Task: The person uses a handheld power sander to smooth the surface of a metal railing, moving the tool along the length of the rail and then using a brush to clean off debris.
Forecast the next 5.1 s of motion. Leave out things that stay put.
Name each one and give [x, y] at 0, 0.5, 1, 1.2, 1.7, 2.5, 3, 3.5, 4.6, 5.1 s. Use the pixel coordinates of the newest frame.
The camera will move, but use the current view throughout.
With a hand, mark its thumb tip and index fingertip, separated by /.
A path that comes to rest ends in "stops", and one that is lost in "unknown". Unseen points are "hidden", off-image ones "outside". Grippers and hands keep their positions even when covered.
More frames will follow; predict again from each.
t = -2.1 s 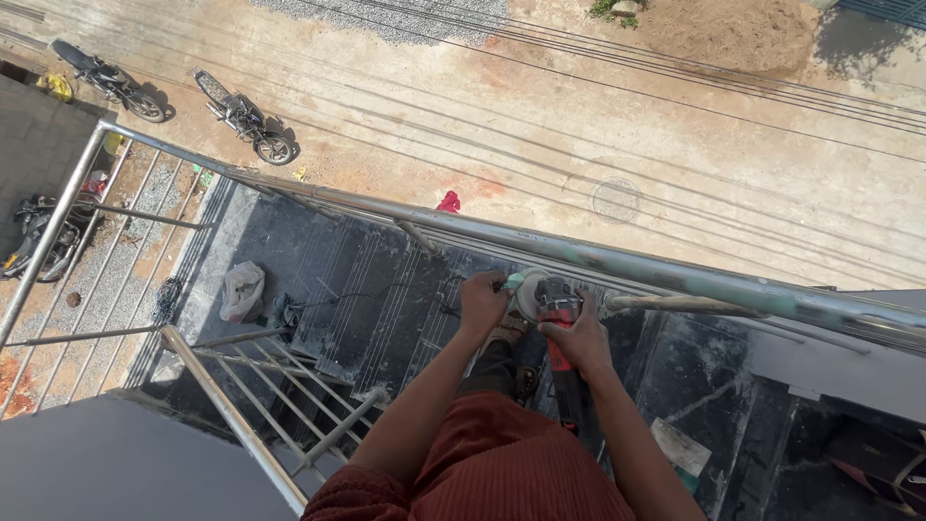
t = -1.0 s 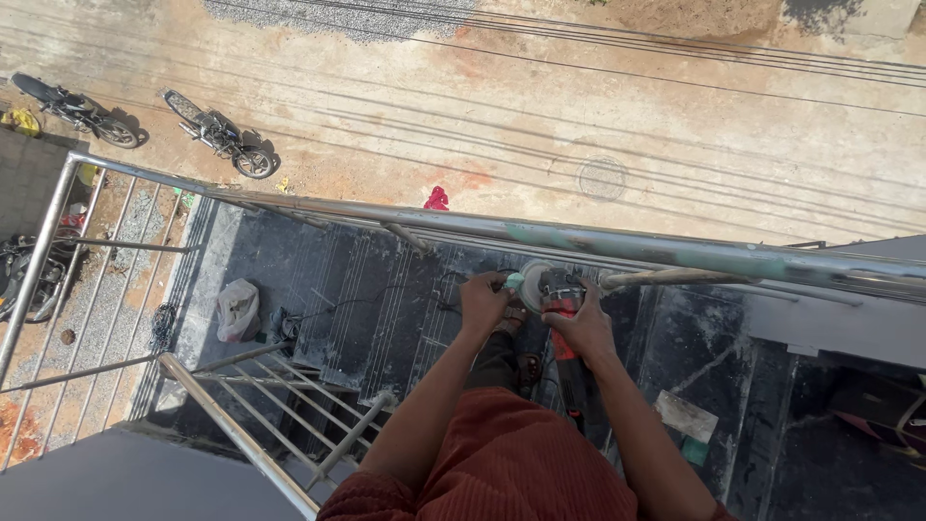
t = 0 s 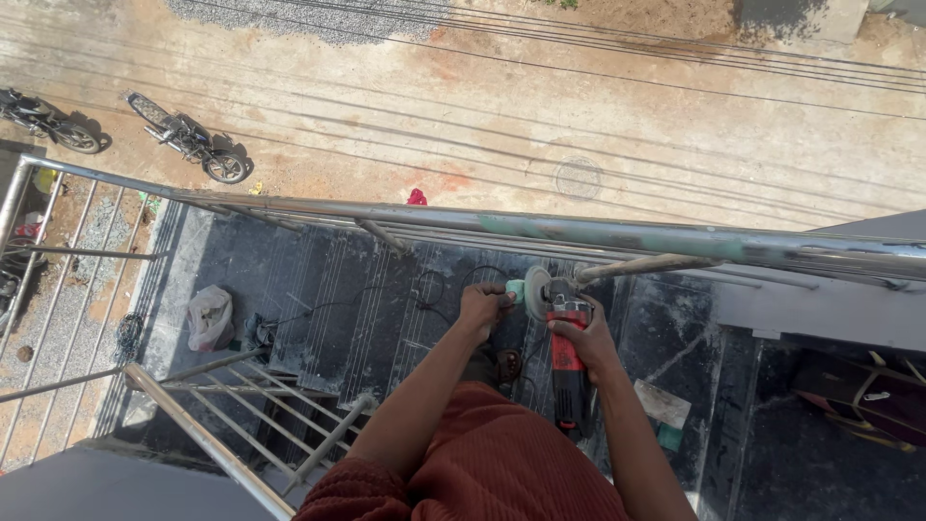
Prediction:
red and black angle grinder: [567, 337] [568, 337] [570, 344] [571, 345] [673, 419] [724, 499] [672, 451] [630, 407] outside outside
small light green polishing compound piece: [515, 291] [515, 292] [519, 297] [522, 297] [548, 330] [833, 456] [733, 390] [657, 339] [569, 360] [760, 513]
left hand: [513, 293]/[512, 292] [513, 294]/[514, 291] [519, 299]/[517, 297] [520, 300]/[517, 298] [530, 334]/[529, 332] [773, 435]/[797, 435] [685, 378]/[701, 373] [629, 338]/[642, 326] [556, 360]/[551, 354] [736, 503]/[733, 489]
right hand: [551, 325]/[583, 296] [552, 325]/[582, 296] [555, 328]/[587, 301] [555, 331]/[588, 304] [701, 409]/[669, 386] [759, 495]/[728, 461] [693, 439]/[664, 413] [647, 389]/[620, 369] [722, 517]/[706, 491] outside

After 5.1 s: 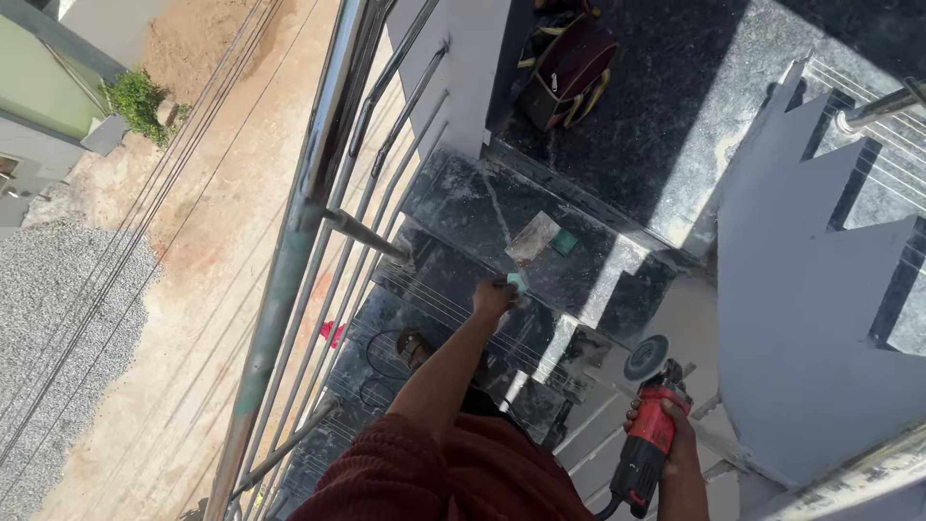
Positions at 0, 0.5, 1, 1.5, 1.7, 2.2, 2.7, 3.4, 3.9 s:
red and black angle grinder: [653, 424] [599, 348] [282, 334] [271, 338] [302, 326] [310, 358] [324, 338] [320, 332] [302, 355]
small light green polishing compound piece: [517, 281] [440, 139] stops
left hand: [517, 282]/[511, 275] [535, 364]/[530, 349] [362, 353]/[321, 327] [341, 341]/[323, 322] [351, 348]/[336, 331] [375, 356]/[370, 351] [373, 351]/[358, 336] [353, 357]/[332, 340] [337, 358]/[323, 343]
right hand: [663, 398]/[637, 395] [597, 322]/[590, 314] [247, 355]/[249, 280] [243, 351]/[238, 289] [261, 343]/[268, 282] [277, 369]/[273, 309] [281, 359]/[286, 299] [287, 355]/[308, 295] [273, 369]/[285, 308]

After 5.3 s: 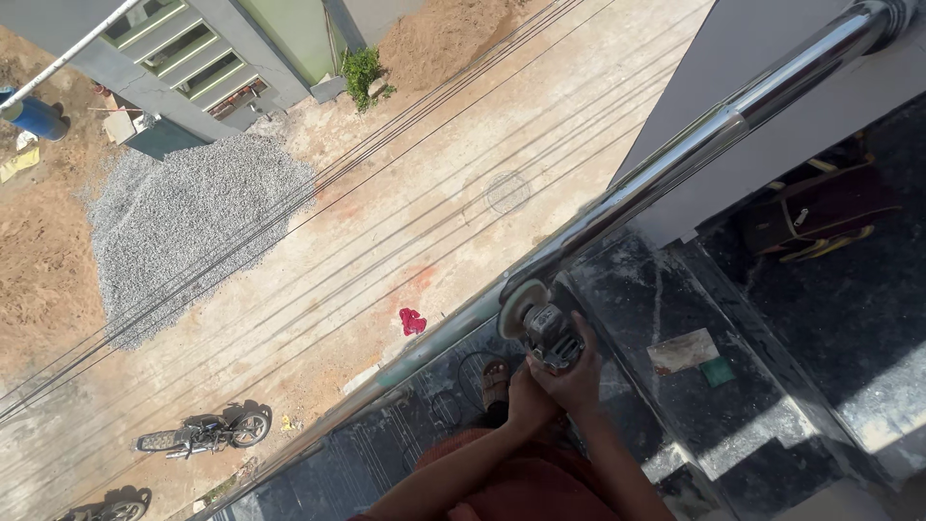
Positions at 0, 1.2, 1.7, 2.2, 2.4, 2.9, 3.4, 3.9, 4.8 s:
red and black angle grinder: [557, 359] [580, 336] [602, 317] [608, 323] [635, 307] [598, 324] [589, 307] [612, 305] [621, 302]
left hand: [570, 382]/[558, 360] [575, 370]/[560, 350] [642, 371]/[635, 339] [645, 363]/[637, 328] [647, 375]/[642, 339] [637, 364]/[630, 332] [653, 352]/[643, 320] [660, 356]/[651, 326] [668, 351]/[655, 311]
right hand: [535, 359]/[588, 317] [544, 336]/[599, 299] [581, 316]/[632, 261] [580, 319]/[624, 261] [594, 301]/[652, 250] [567, 325]/[607, 266] [563, 311]/[594, 242] [581, 292]/[624, 234] [592, 296]/[639, 234]

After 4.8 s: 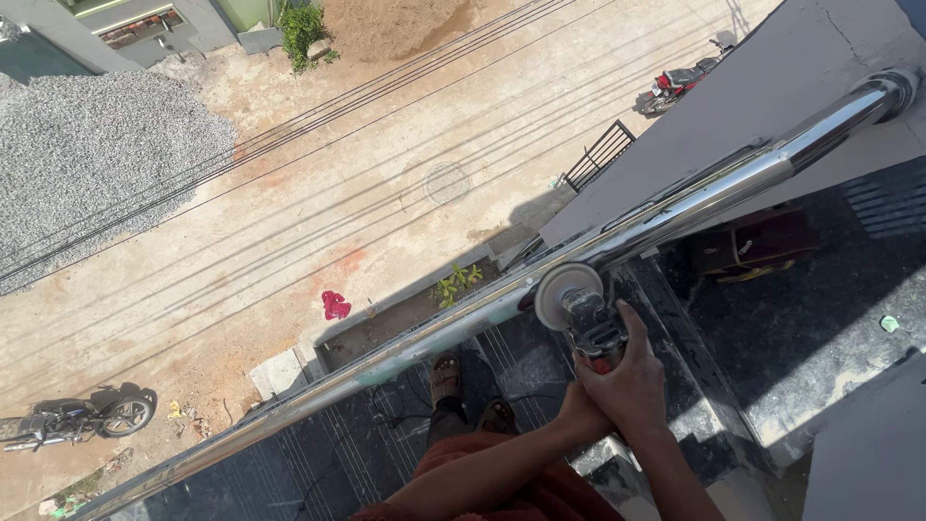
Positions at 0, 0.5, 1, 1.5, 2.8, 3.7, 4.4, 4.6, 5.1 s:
red and black angle grinder: [602, 359] [605, 336] [554, 363] [538, 369] [613, 294] [616, 261] [631, 278] [632, 278] [605, 285]
left hand: [640, 410]/[628, 367] [633, 391]/[622, 360] [593, 393]/[585, 373] [572, 388]/[568, 366] [674, 330]/[687, 333] [643, 286]/[695, 321] [654, 305]/[684, 316] [650, 308]/[684, 322] [635, 318]/[675, 338]
right hand: [579, 354]/[632, 298] [581, 336]/[637, 283] [533, 367]/[572, 310] [518, 376]/[555, 322] [595, 306]/[628, 222] [596, 271]/[636, 173] [602, 268]/[634, 191] [616, 274]/[643, 190] [588, 290]/[627, 196]

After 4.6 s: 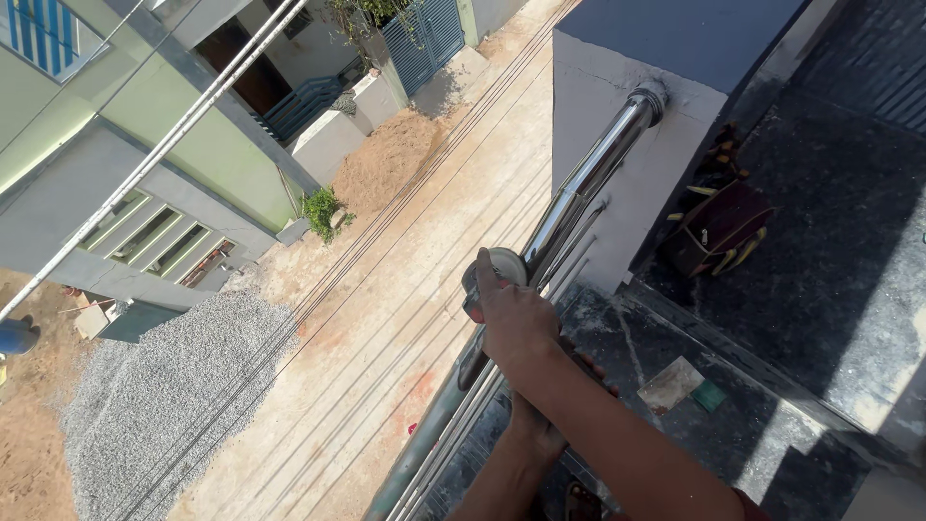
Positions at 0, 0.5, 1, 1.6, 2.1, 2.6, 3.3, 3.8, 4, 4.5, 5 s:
red and black angle grinder: [509, 326] [486, 342] [512, 233] [479, 190] [465, 187] [481, 186] [497, 195] [487, 225] [509, 197] [463, 261] [427, 346]
left hand: [537, 347]/[569, 350] [528, 360]/[570, 366] [591, 303]/[586, 273] [533, 196]/[536, 191] [505, 180]/[512, 173] [507, 175]/[516, 165] [572, 210]/[566, 197] [567, 235]/[538, 218] [574, 233]/[554, 207] [525, 314]/[499, 282] [487, 384]/[456, 358]
right hand: [495, 327]/[488, 245] [467, 355]/[467, 260] [486, 256]/[472, 139] [473, 213]/[426, 132] [461, 206]/[410, 140] [476, 200]/[423, 139] [492, 220]/[442, 137] [477, 241]/[437, 165] [487, 224]/[461, 139] [443, 276]/[446, 195] [405, 368]/[409, 295]

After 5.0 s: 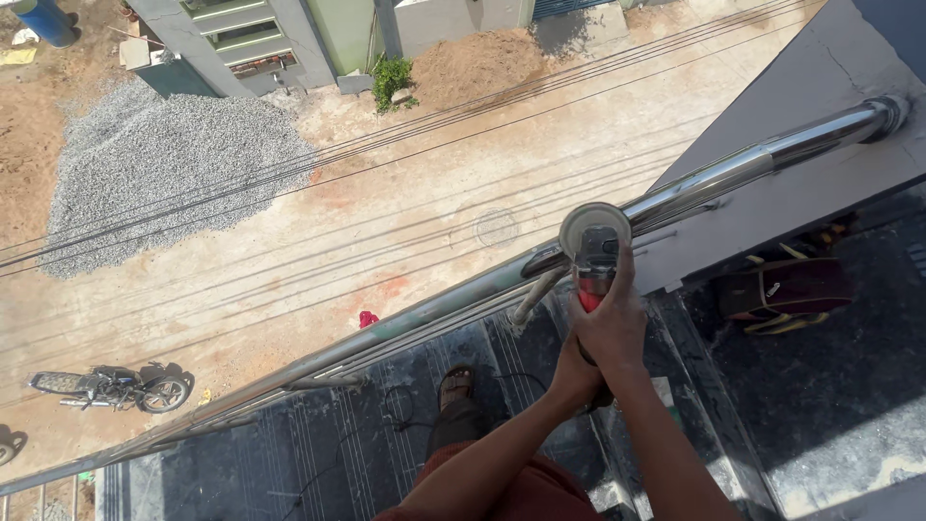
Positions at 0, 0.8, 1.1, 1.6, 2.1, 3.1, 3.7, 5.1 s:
red and black angle grinder: [592, 295] [505, 351] [499, 359] [493, 360] [611, 422] [607, 443] [592, 493] outside
left hand: [621, 359]/[597, 322] [519, 384]/[493, 347] [516, 389]/[494, 356] [510, 393]/[481, 359] [433, 360]/[427, 333] [369, 332]/[352, 303] [415, 389]/[409, 371] outside
right hand: [568, 301]/[619, 242] [480, 349]/[535, 314] [484, 353]/[540, 318] [472, 364]/[522, 321] [610, 403]/[665, 404] [618, 430]/[628, 414] [596, 464]/[611, 449] outside

